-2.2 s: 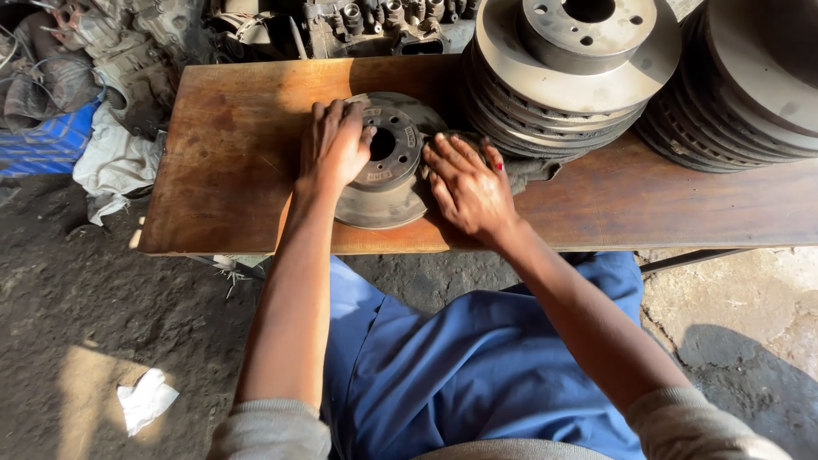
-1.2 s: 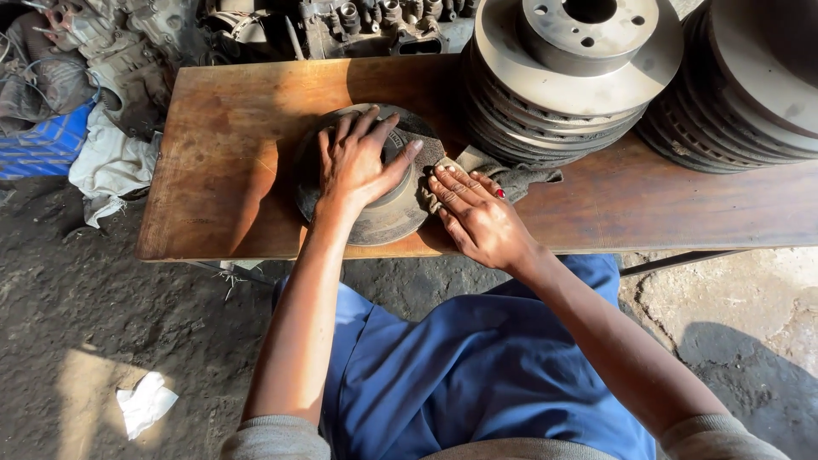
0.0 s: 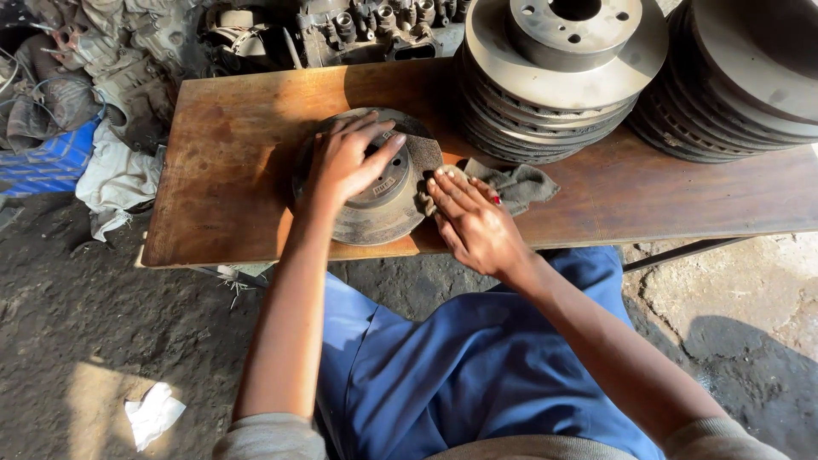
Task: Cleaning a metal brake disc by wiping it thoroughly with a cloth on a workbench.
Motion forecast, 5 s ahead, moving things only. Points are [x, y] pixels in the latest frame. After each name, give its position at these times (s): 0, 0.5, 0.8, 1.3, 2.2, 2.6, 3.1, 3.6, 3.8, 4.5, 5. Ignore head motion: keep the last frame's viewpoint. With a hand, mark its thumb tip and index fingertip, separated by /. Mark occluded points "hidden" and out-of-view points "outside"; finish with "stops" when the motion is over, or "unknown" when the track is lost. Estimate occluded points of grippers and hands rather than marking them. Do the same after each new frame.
dirty grey cloth: [502, 187] [505, 181] [514, 171] [500, 181] [503, 171] [500, 192] [501, 166] [490, 164] [490, 166] [505, 179] [479, 170]
left hand: [401, 136]/[396, 124] [369, 149]/[376, 127] [364, 142]/[363, 119] [359, 136]/[352, 119] [352, 136]/[348, 116] [353, 133]/[349, 115] [356, 137]/[350, 118] [361, 135]/[353, 117] [362, 135]/[352, 116] [360, 132]/[353, 116] [352, 133]/[346, 121]
right hand: [439, 221]/[429, 187] [436, 208]/[428, 175] [443, 179]/[428, 149] [431, 205]/[418, 176] [425, 170]/[419, 141] [430, 215]/[419, 185] [413, 147]/[407, 130] [413, 130]/[403, 121] [415, 156]/[412, 143] [440, 129]/[436, 121] [413, 192]/[408, 156]

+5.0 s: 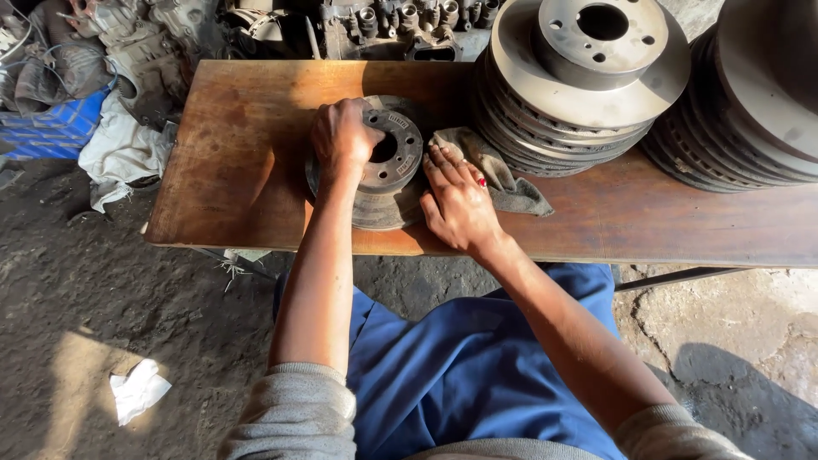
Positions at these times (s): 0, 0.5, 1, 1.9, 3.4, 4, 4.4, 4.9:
dirty grey cloth: [493, 178] [479, 184] [502, 185] [508, 213] [477, 201] [499, 187] [501, 173] [503, 180]
left hand: [367, 128]/[363, 115] [373, 131]/[370, 114] [380, 130]/[365, 118] [375, 127]/[371, 110] [363, 131]/[349, 115] [373, 138]/[381, 117] stops
right hand: [425, 193]/[424, 156] [421, 231]/[403, 192] [425, 159]/[423, 124] [457, 240]/[437, 209] [489, 166]/[486, 150] [436, 139]/[420, 129] [424, 131]/[410, 118] [432, 180]/[422, 154]

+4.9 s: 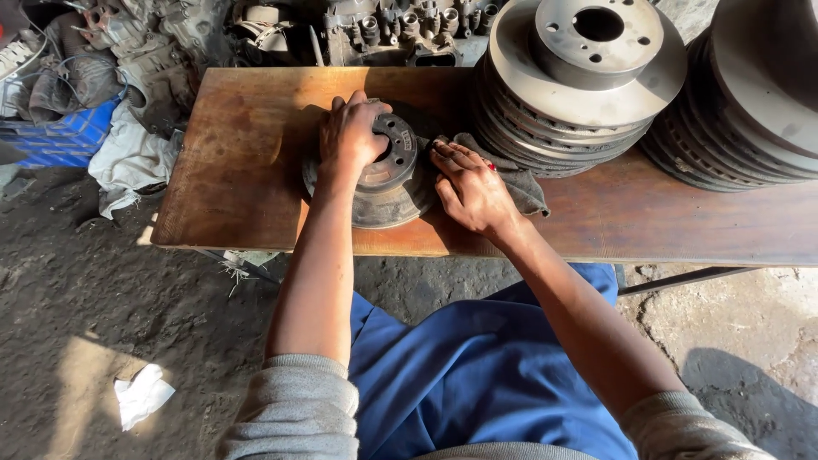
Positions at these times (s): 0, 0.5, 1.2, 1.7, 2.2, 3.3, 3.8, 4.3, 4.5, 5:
dirty grey cloth: [510, 180] [505, 180] [504, 185] [505, 193] [504, 183] [516, 198] [476, 198] [495, 181] [497, 190] [531, 211]
right hand: [439, 180]/[429, 155] [421, 151]/[413, 131] [424, 154]/[413, 119] [425, 195]/[427, 156] [416, 174]/[426, 141] [425, 199]/[430, 163] [420, 145]/[411, 106] [420, 185]/[421, 147] [424, 213]/[418, 174] [490, 198]/[479, 165]

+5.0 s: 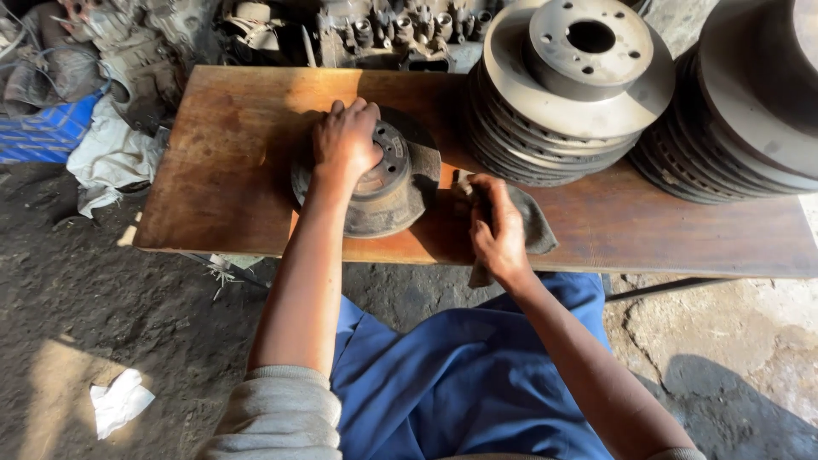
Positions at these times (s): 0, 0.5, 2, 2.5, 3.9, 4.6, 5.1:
dirty grey cloth: [521, 222] [514, 210] [505, 204] [498, 195] [501, 194] [509, 207] [497, 187]
right hand: [481, 208]/[471, 176] [436, 196]/[443, 182] [439, 156]/[433, 140] [422, 164]/[414, 143] [425, 150]/[417, 141] [434, 188]/[426, 181] [425, 137]/[414, 128]

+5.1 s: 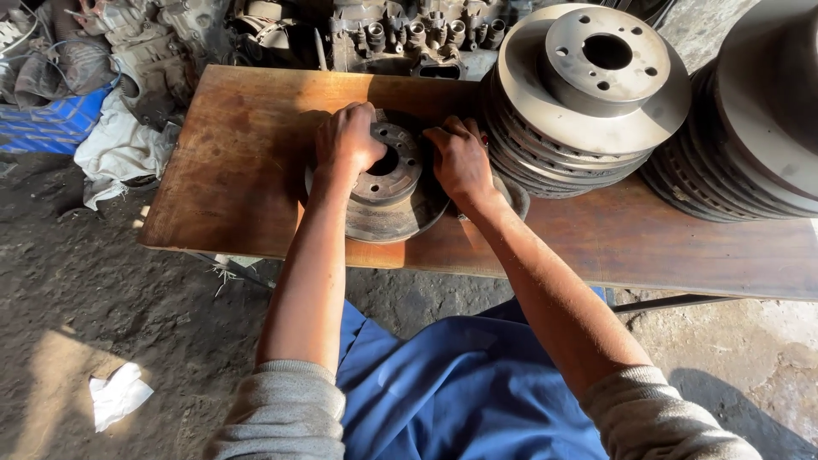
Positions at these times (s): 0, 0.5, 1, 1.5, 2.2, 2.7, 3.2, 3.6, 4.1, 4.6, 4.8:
dirty grey cloth: [506, 195] [512, 213] [515, 218] [509, 196] [504, 217] stops
right hand: [435, 141]/[424, 132] [439, 179]/[434, 170] [448, 188]/[437, 178] [436, 139]/[424, 129] [439, 205]/[426, 189] [436, 183]/[430, 175] [431, 180]/[430, 162] [425, 213]/[422, 191] [435, 208]/[427, 189] [434, 180]/[431, 160] [431, 193]/[429, 172]

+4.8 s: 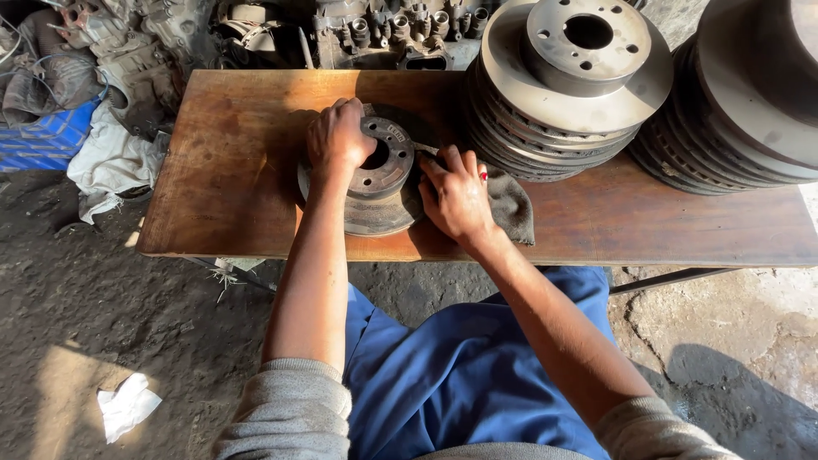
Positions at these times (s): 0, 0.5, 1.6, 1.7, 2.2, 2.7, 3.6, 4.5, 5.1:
dirty grey cloth: [502, 203] [497, 207] [495, 192] [494, 190] [465, 203] [429, 184] [433, 192] [425, 186] [434, 202]
left hand: [359, 138]/[359, 123] [360, 138]/[360, 123] [353, 138]/[336, 128] stops
right hand: [423, 184]/[420, 163] [423, 213]/[409, 196] [538, 181]/[546, 160] [535, 181]/[546, 160] [467, 174]/[476, 164] [442, 137]/[452, 124] [416, 161]/[409, 127] [418, 169]/[413, 131] [417, 199]/[409, 164]

